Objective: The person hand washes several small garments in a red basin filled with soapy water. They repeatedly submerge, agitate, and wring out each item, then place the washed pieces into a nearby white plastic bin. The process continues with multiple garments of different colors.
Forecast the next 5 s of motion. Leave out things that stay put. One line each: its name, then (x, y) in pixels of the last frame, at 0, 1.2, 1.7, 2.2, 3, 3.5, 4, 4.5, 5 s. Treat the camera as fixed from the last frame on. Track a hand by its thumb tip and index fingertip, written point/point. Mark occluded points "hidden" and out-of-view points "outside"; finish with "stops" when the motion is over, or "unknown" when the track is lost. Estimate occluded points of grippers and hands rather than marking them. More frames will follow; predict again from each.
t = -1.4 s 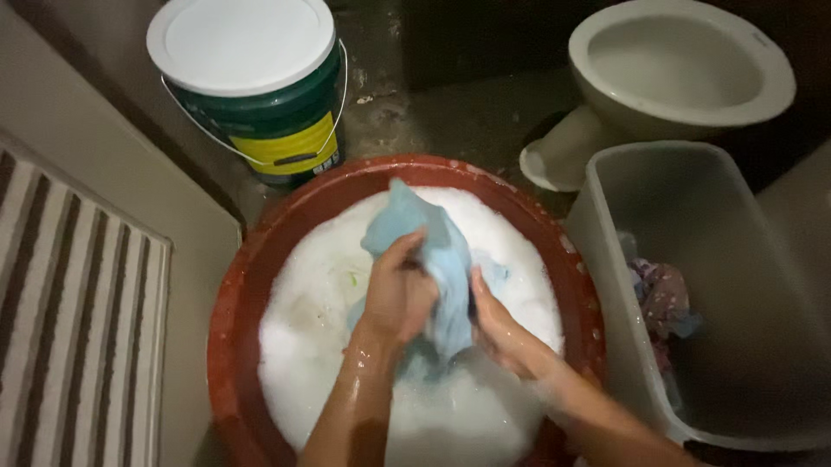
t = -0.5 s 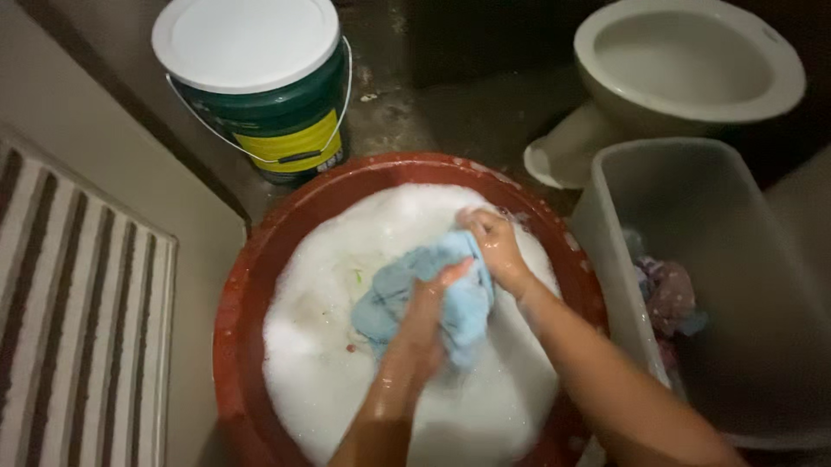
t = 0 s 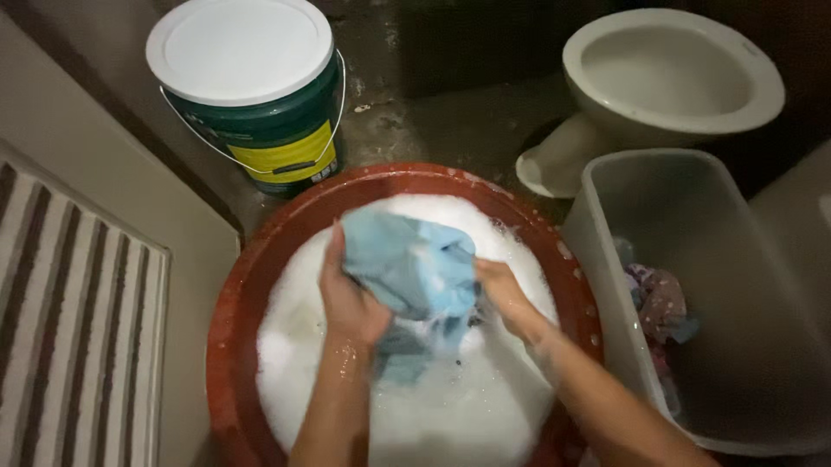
light blue towel: (415, 279) (439, 312) (430, 300) (425, 307) (422, 314) (422, 297) (468, 298) (546, 290) (530, 233)
left hand: (344, 231)/(381, 214) (435, 312)/(427, 303) (423, 274)/(425, 264) (443, 292)/(443, 283) (439, 374)/(429, 352) (428, 399)/(423, 393) (389, 234)/(390, 225) (560, 104)/(449, 8) (412, 0)/(405, 5)
right hand: (465, 274)/(464, 272) (478, 333)/(478, 283) (469, 265)/(456, 254) (439, 285)/(434, 275) (450, 385)/(442, 328) (457, 348)/(457, 334) (494, 225)/(484, 203) outside outside

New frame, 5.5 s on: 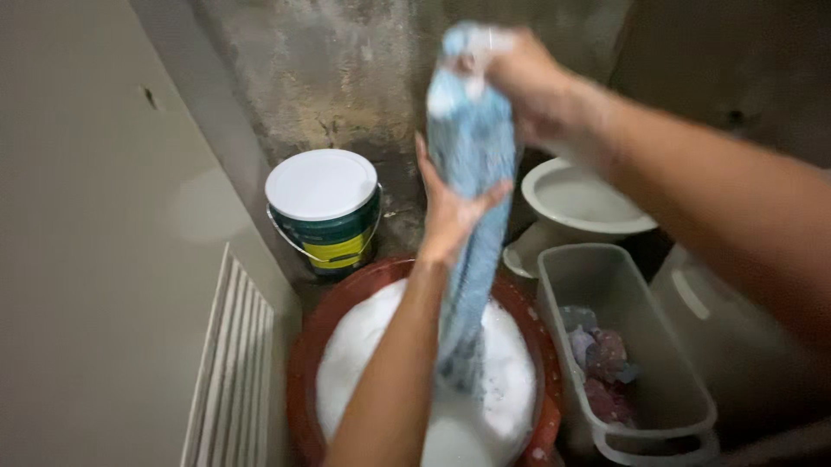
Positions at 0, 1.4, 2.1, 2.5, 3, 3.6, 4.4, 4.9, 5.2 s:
light blue towel: (473, 195) (423, 264) (452, 293) (449, 278) (449, 259) (442, 325) (439, 310) (447, 260) (455, 262)
left hand: (509, 189)/(415, 138) (422, 208)/(420, 196) (445, 285)/(423, 237) (425, 239)/(432, 217) (464, 230)/(453, 215) (430, 263)/(447, 245) (445, 248)/(437, 243) (477, 288)/(427, 264) (440, 257)/(441, 247)
right hand: (456, 77)/(447, 71) (431, 268)/(438, 253) (463, 229)/(453, 218) (463, 260)/(459, 218) (436, 270)/(437, 262) (443, 316)/(420, 308) (423, 286)/(428, 289) (436, 247)/(475, 216) (442, 234)/(459, 214)

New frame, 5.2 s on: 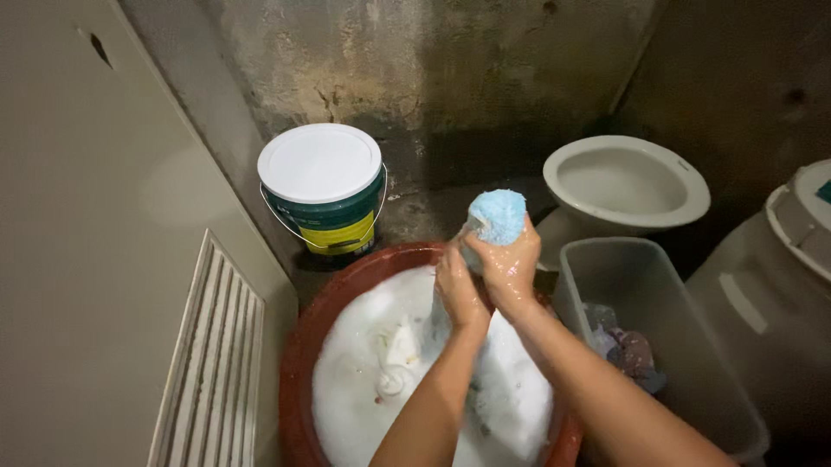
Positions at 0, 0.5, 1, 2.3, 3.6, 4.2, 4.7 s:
light blue towel: (480, 259) (476, 311) (478, 317) (481, 237) (460, 251) (440, 243) (496, 203)
left hand: (462, 253)/(462, 240) (488, 298)/(487, 278) (484, 322)/(498, 299) (464, 267)/(449, 230) (472, 272)/(475, 249) (452, 249)/(435, 239) (478, 257)/(459, 215)
right hand: (468, 229)/(488, 205) (473, 257)/(467, 235) (481, 258)/(462, 233) (456, 252)/(466, 249) (463, 235)/(436, 238) (433, 310)/(433, 284) (469, 242)/(472, 240)

